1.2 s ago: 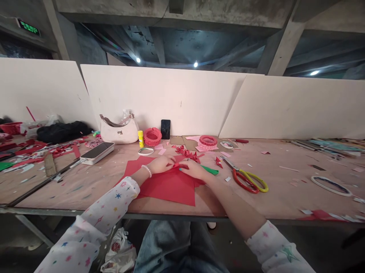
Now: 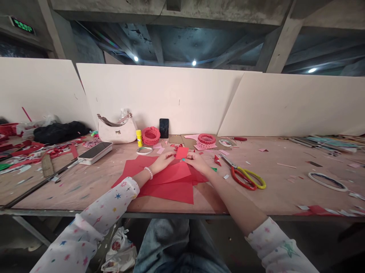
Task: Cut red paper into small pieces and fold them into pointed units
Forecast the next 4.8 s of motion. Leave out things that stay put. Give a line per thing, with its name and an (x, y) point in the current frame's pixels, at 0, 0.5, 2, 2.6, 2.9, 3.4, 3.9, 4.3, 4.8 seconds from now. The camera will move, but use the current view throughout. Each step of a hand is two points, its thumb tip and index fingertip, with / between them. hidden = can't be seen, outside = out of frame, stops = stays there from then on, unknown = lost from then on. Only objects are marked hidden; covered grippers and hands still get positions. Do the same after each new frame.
small red paper square: (182, 153) (189, 151) (181, 158) (181, 160) (180, 157) (178, 157) (178, 158) (178, 160) (180, 164)
left hand: (176, 156)/(180, 156) (179, 162)/(179, 164) (177, 158)/(175, 164) (176, 157)/(176, 163) (175, 154)/(178, 159) (177, 156)/(177, 159) (177, 156)/(175, 162) (178, 156)/(176, 161) (179, 157)/(177, 160)
right hand: (183, 160)/(181, 159) (187, 155)/(186, 155) (183, 164)/(181, 148) (183, 165)/(179, 153) (184, 161)/(180, 154) (182, 159)/(179, 156) (182, 159)/(178, 156) (181, 160)/(178, 159) (181, 162)/(179, 163)

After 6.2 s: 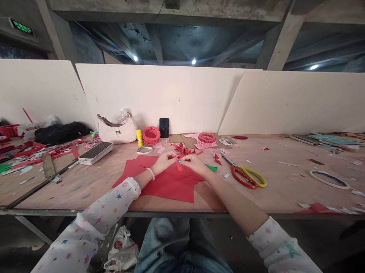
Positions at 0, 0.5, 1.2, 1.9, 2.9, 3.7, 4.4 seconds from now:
left hand: (179, 157)/(177, 160) (179, 158)/(175, 161) (181, 161)/(177, 164) (178, 158)/(179, 163) stops
right hand: (181, 162)/(181, 165) (182, 158)/(180, 158) (182, 158)/(181, 159) (184, 160)/(182, 161) (183, 160)/(181, 160) (183, 160)/(183, 162) (188, 155)/(188, 157)

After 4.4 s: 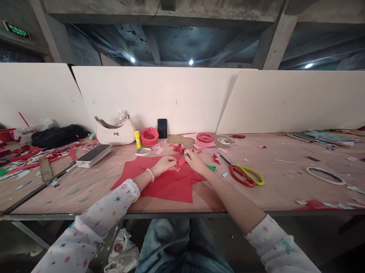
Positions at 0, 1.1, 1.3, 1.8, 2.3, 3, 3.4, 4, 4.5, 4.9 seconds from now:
left hand: (177, 163)/(179, 165) (178, 162)/(179, 168) (177, 161)/(178, 166) (176, 163)/(179, 165) (174, 158)/(177, 159) (177, 159)/(176, 164) (176, 159)/(175, 165) (174, 154)/(170, 163) (176, 156)/(172, 164) (176, 157)/(174, 165)
right hand: (186, 155)/(187, 158) (184, 158)/(182, 159) (186, 156)/(184, 158) (182, 162)/(181, 165) (186, 159)/(185, 163) (185, 160)/(180, 159) (182, 164)/(176, 162) (182, 165)/(176, 166) (181, 164)/(177, 159) (181, 164)/(177, 162)

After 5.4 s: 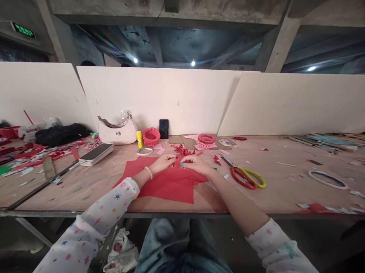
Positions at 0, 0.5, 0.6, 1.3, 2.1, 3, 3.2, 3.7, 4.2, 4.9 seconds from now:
left hand: (178, 159)/(177, 165) (178, 163)/(181, 167) (178, 163)/(181, 166) (180, 164)/(183, 168) (180, 164)/(183, 168) (181, 164)/(182, 171) (182, 164)/(183, 170) (181, 162)/(181, 170) stops

